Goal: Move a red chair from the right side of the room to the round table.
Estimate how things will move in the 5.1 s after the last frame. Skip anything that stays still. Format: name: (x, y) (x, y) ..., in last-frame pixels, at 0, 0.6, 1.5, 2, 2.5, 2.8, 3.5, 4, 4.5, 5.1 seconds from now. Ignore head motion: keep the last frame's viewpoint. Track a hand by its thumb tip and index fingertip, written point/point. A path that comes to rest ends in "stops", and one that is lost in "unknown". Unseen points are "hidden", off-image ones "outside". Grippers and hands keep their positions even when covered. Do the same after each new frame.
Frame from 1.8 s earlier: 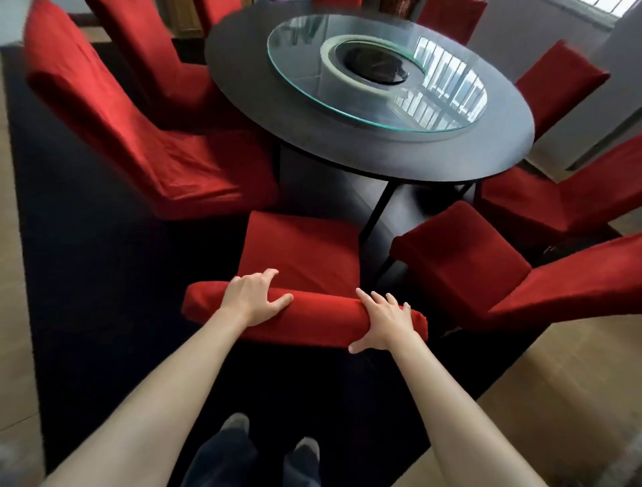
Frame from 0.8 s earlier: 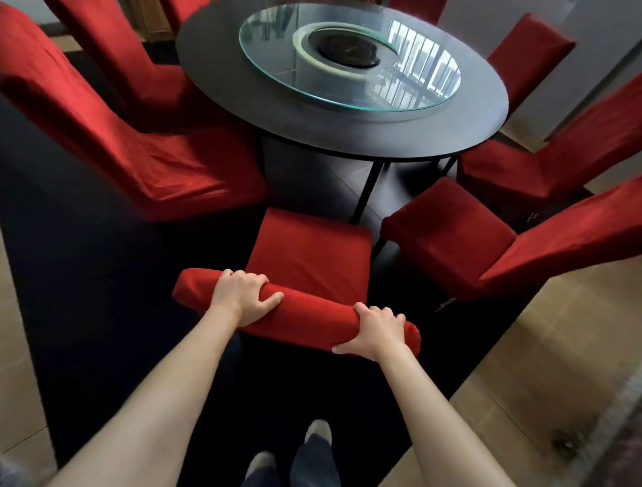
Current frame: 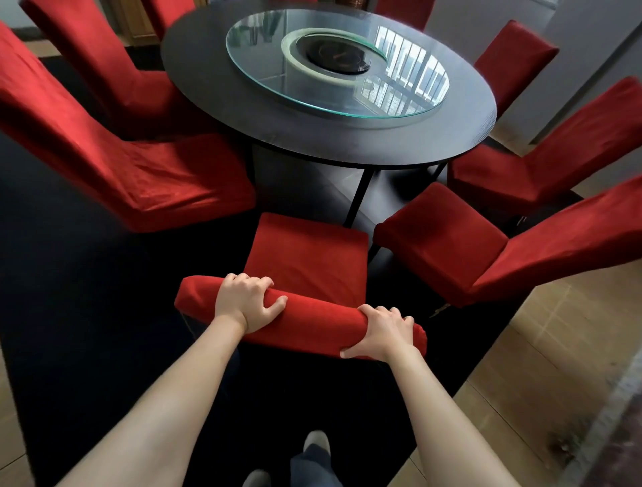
red covered chair: (306, 291) (309, 279) (308, 276) (304, 271) (294, 263) stops
left hand: (283, 294)/(267, 285) (299, 263)/(284, 254) (298, 268)/(282, 248) (334, 278)/(320, 248) (486, 307)/(467, 270) (592, 335)/(571, 294) outside outside outside outside/(627, 185)
right hand: (338, 353)/(355, 315) (349, 318)/(363, 285) (352, 321)/(371, 268) (395, 343)/(429, 283) (543, 386)/(591, 327) (638, 404)/outside outside outside outside outside/(634, 170)

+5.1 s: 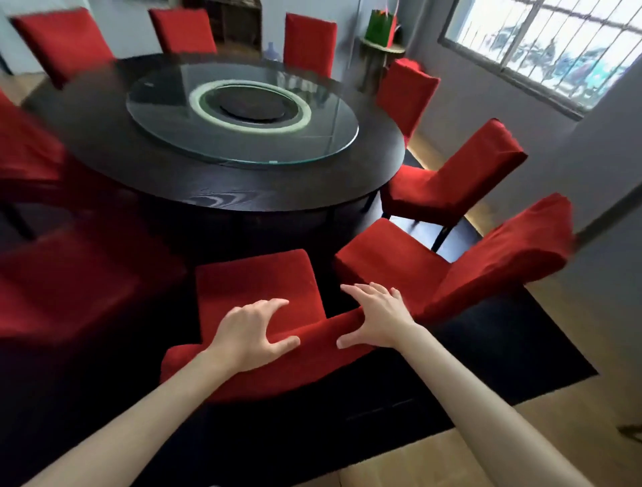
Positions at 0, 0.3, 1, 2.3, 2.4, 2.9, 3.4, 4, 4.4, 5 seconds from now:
red covered chair: (281, 326) (277, 328) (286, 330) (284, 337) outside stops
left hand: (299, 334)/(286, 292) (295, 328)/(264, 301) (290, 333)/(259, 317) (293, 330)/(265, 304) (302, 328)/(277, 294) (431, 309)/(412, 268) (550, 288)/(525, 254) (579, 238)/(556, 216) (577, 238)/(546, 215) (558, 232)/(525, 217)
right hand: (336, 343)/(342, 282) (333, 340)/(335, 298) (334, 354)/(361, 330) (337, 348)/(352, 285) (350, 342)/(370, 281) (475, 322)/(506, 271) (578, 292)/(597, 257) (595, 250)/(604, 221) (586, 238)/(579, 202) (561, 229)/(542, 196)

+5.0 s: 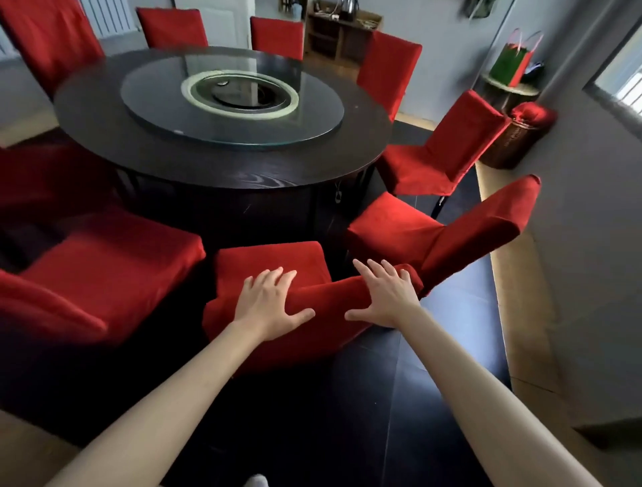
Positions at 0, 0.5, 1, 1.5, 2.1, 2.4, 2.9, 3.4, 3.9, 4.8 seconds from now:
red covered chair: (301, 301) (293, 300) (294, 307) (296, 299) (281, 294) stops
left hand: (312, 309)/(291, 267) (312, 307)/(282, 274) (310, 313)/(282, 280) (311, 297)/(283, 269) (327, 289)/(313, 253) (407, 287)/(398, 250) (548, 279)/(533, 242) (560, 240)/(545, 212) (550, 208)/(531, 187) (522, 197)/(498, 186)
right hand: (343, 314)/(355, 256) (345, 311)/(344, 261) (341, 318)/(363, 296) (339, 302)/(362, 282) (371, 294)/(392, 248) (452, 303)/(483, 266) (576, 290)/(601, 258) (582, 250)/(596, 223) (573, 215)/(575, 190) (533, 195)/(515, 171)

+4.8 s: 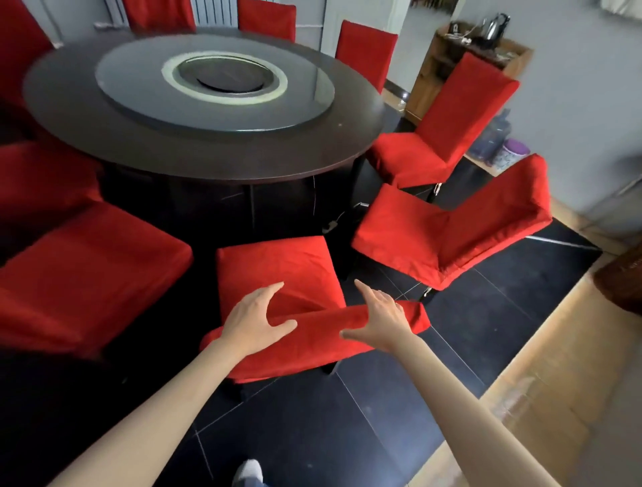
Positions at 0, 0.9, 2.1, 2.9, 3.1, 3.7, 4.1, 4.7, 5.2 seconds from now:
red covered chair: (296, 311) (299, 311) (414, 254) stops
left hand: (296, 318)/(281, 278) (303, 328)/(269, 306) (350, 290)/(323, 258) (521, 252)/(498, 225) (540, 235)/(518, 211) (582, 200)/(564, 182) (597, 200)/(574, 185) (565, 176)/(541, 165) (544, 172)/(521, 166)
right hand: (339, 331)/(357, 277) (358, 344)/(352, 304) (405, 310)/(409, 256) (556, 272)/(564, 238) (566, 256)/(575, 226) (600, 222)/(612, 200) (613, 215)/(612, 189) (578, 187)/(566, 161) (554, 180)/(532, 159)

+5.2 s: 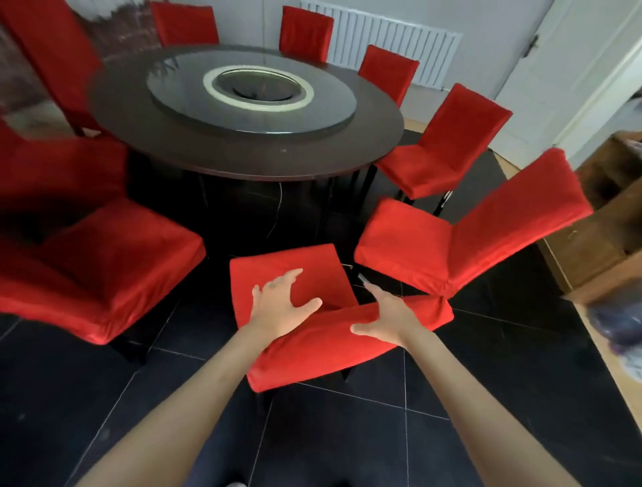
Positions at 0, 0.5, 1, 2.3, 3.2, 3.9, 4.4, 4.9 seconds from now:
red covered chair: (316, 321) (316, 316) (319, 315) (307, 301) (566, 195) stops
left hand: (319, 296)/(300, 265) (323, 327)/(292, 307) (326, 324)/(295, 312) (292, 299)/(272, 292) (404, 245)/(394, 223) (613, 246)/(599, 224) (627, 207)/(616, 191) (621, 182)/(607, 169)
right hand: (350, 327)/(364, 279) (374, 345)/(369, 295) (374, 346)/(362, 302) (340, 328)/(343, 288) (439, 278)/(461, 241) (638, 291)/outside outside (637, 211)/outside

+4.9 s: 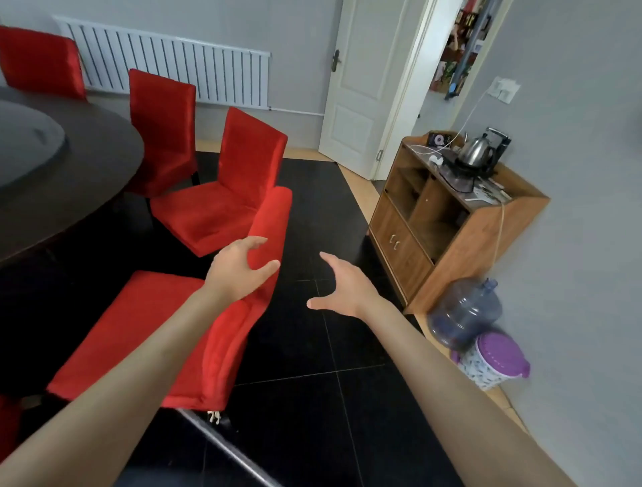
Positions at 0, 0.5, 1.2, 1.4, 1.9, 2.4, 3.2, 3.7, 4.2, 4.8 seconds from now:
red covered chair: (196, 326) (196, 326) (196, 326) (196, 326) (202, 317) (204, 315) (196, 312) stops
left hand: (276, 262)/(265, 239) (298, 218)/(280, 203) (263, 225)/(238, 218) (268, 232)/(241, 230) (272, 242)/(240, 256) (275, 244)/(238, 264) (261, 243)/(220, 259) stops
right hand: (306, 302)/(322, 249) (334, 240)/(329, 201) (289, 222)/(265, 191) (291, 225)/(260, 199) (284, 226)/(260, 211) (280, 225)/(264, 212) (269, 226)/(255, 212) (272, 229)/(259, 214) (270, 227)/(257, 211) (269, 228)/(255, 210)

